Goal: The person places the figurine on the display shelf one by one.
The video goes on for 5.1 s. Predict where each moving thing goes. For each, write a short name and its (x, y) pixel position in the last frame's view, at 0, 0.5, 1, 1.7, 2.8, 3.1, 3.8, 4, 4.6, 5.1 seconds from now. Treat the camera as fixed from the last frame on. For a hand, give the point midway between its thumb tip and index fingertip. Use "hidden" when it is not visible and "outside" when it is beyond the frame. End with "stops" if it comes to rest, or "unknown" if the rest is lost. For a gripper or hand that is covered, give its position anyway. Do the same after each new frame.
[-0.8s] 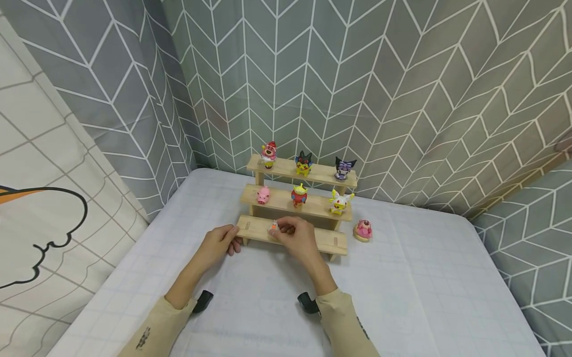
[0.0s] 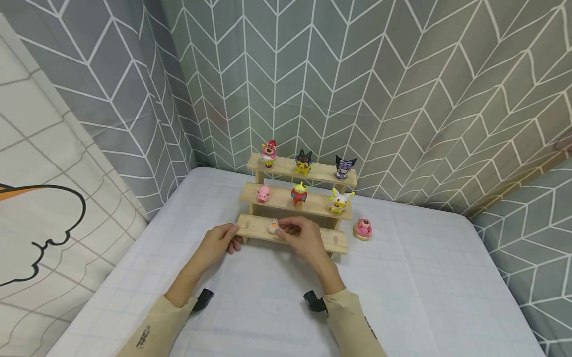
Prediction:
right hand: (275, 229) (297, 234) (321, 237) (357, 229) (367, 228) (368, 229) (366, 230) (365, 230) (365, 231) (364, 235)

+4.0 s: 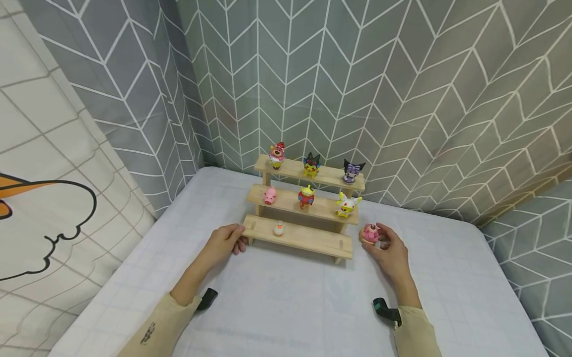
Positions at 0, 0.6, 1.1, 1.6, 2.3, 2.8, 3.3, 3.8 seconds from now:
pink bear figurine on round base: (370, 234) (370, 234) (370, 237) (353, 242) (326, 240) (319, 237) stops
right hand: (371, 235) (372, 236) (370, 240) (353, 246) (326, 244) (319, 240) stops

